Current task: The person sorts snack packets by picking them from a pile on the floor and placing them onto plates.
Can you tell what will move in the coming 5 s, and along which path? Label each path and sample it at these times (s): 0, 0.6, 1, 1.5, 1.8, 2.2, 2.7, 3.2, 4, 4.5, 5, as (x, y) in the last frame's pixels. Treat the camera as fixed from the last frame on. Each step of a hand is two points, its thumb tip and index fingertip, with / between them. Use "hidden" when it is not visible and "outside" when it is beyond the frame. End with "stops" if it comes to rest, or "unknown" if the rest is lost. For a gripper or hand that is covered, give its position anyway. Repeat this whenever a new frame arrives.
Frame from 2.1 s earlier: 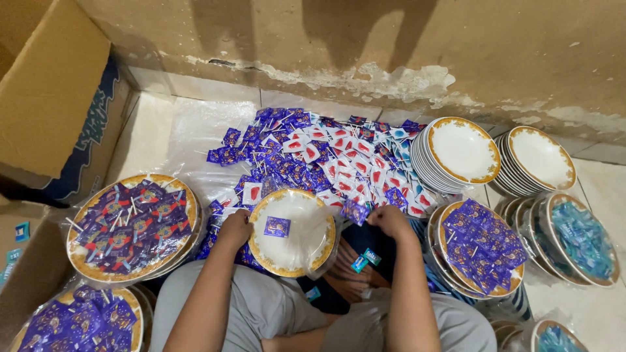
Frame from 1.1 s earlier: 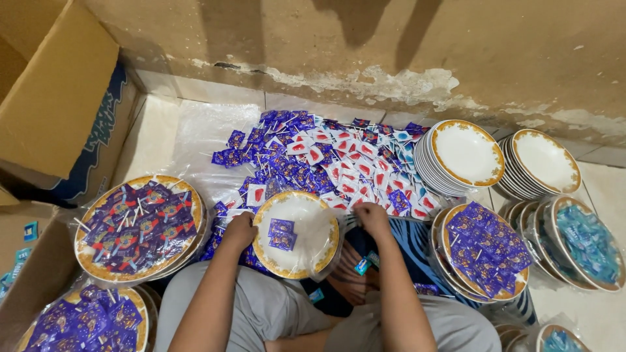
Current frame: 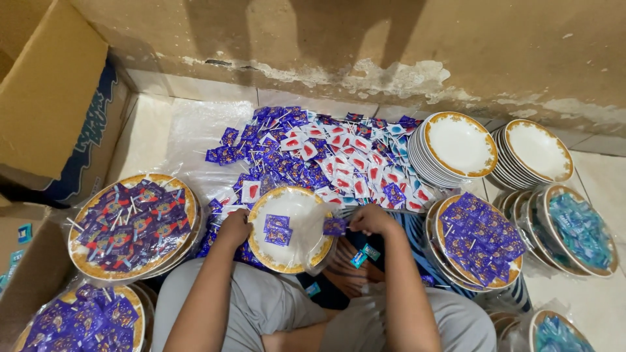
purple lollipop packet: (335, 227) (280, 220) (277, 217) (277, 217) (277, 217) (277, 217) (277, 217) (277, 217) hidden hidden hidden
purple lollipop packet: hidden hidden hidden (355, 189) (321, 235) (275, 229) (273, 231) (273, 231) hidden hidden hidden
right hand: (350, 230)/(351, 228) (309, 234)/(309, 232) (368, 203)/(366, 205) (366, 203)/(364, 206) (336, 235)/(338, 237) (300, 238)/(304, 239) (345, 204)/(343, 202) (355, 200)/(356, 201) (312, 224)/(310, 222) (339, 203)/(333, 203) (337, 197)/(335, 195)

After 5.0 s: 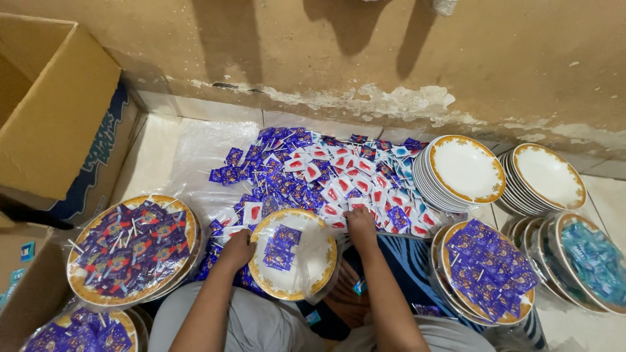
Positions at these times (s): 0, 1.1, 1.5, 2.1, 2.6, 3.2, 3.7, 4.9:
purple lollipop packet: hidden hidden hidden hidden (340, 239) (282, 260) (273, 262) (273, 262)
right hand: (347, 216)/(345, 214) (311, 249)/(311, 252) (333, 243)/(332, 249) (374, 217)/(374, 214) (357, 244)/(356, 242) (307, 262)/(309, 265) (368, 218)/(368, 216) (317, 262)/(317, 260)

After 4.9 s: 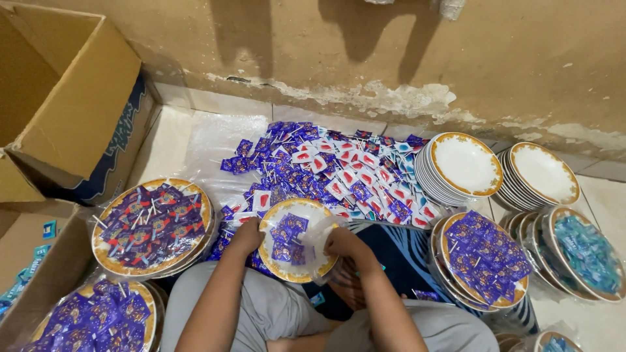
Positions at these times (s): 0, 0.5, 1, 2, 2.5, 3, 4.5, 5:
purple lollipop packet: (297, 254) (281, 253) (281, 253) (281, 253) (281, 253) (281, 253) hidden hidden
purple lollipop packet: hidden hidden hidden (373, 227) (365, 235) (304, 229) (323, 234) (278, 215)
right hand: (327, 252)/(326, 251) (332, 249)/(330, 247) (385, 214)/(386, 212) (397, 221)/(398, 226) (385, 241)/(384, 237) (320, 234)/(320, 234) (343, 238)/(341, 235) (321, 229)/(319, 226)

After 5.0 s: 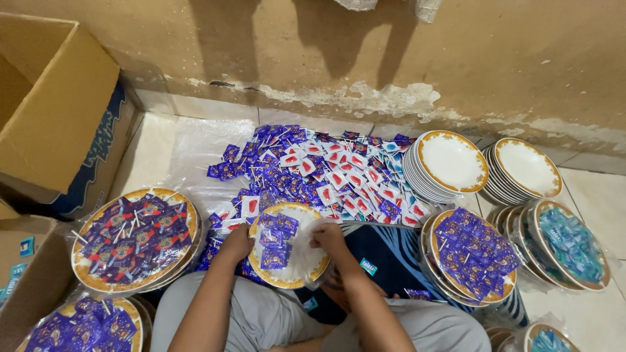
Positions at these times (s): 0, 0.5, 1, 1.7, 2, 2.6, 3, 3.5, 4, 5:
right hand: (315, 234)/(312, 231) (365, 214)/(365, 214) (373, 214)/(371, 214) (321, 246)/(316, 246) (326, 243)/(320, 243) (341, 224)/(340, 226) (353, 214)/(354, 215) (369, 224)/(370, 220) (333, 219)/(328, 219) (329, 242)/(324, 238)

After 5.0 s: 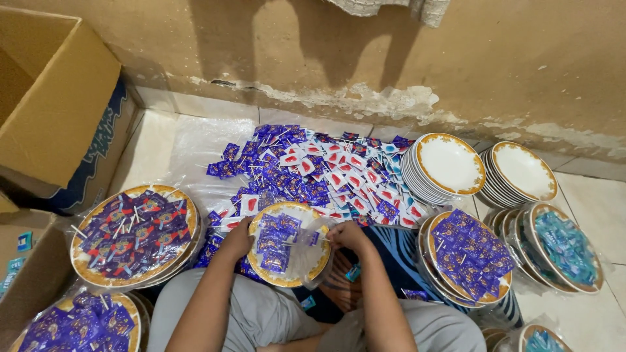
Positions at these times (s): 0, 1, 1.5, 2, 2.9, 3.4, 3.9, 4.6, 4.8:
purple lollipop packet: hidden hidden (356, 193) (309, 243) hidden hidden hidden hidden hidden
purple lollipop packet: hidden hidden hidden hidden hidden hidden (377, 212) (292, 250) (301, 247)
right hand: (330, 239)/(325, 235) (371, 213)/(371, 214) (363, 208)/(361, 208) (321, 244)/(319, 244) (367, 208)/(365, 207) (371, 210)/(374, 205) (379, 198)/(379, 203) (317, 236)/(315, 235) (318, 243)/(320, 244)

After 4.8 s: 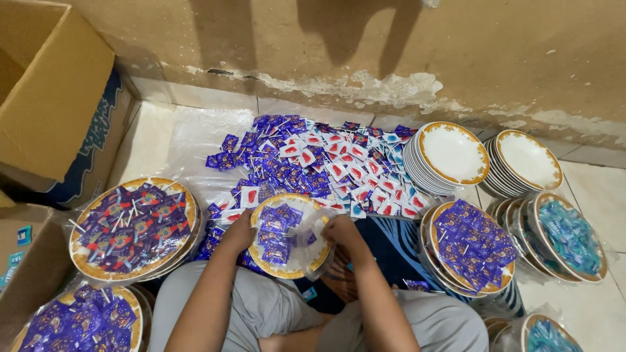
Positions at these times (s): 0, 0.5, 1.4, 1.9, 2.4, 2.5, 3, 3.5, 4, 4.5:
purple lollipop packet: (305, 239) (290, 243) hidden hidden hidden hidden hidden hidden hidden hidden
purple lollipop packet: hidden hidden hidden (381, 201) (306, 223) (294, 215) (290, 214) (290, 214) (290, 214) hidden
purple lollipop packet: hidden hidden hidden hidden hidden hidden hidden hidden (384, 210) (313, 226)
right hand: (322, 235)/(324, 235) (316, 238)/(316, 238) (375, 198)/(375, 182) (385, 198)/(382, 197) (321, 224)/(322, 225) (319, 220)/(317, 222) (314, 223)/(314, 226) (396, 210)/(395, 208) (388, 210)/(385, 210) (329, 232)/(328, 231)

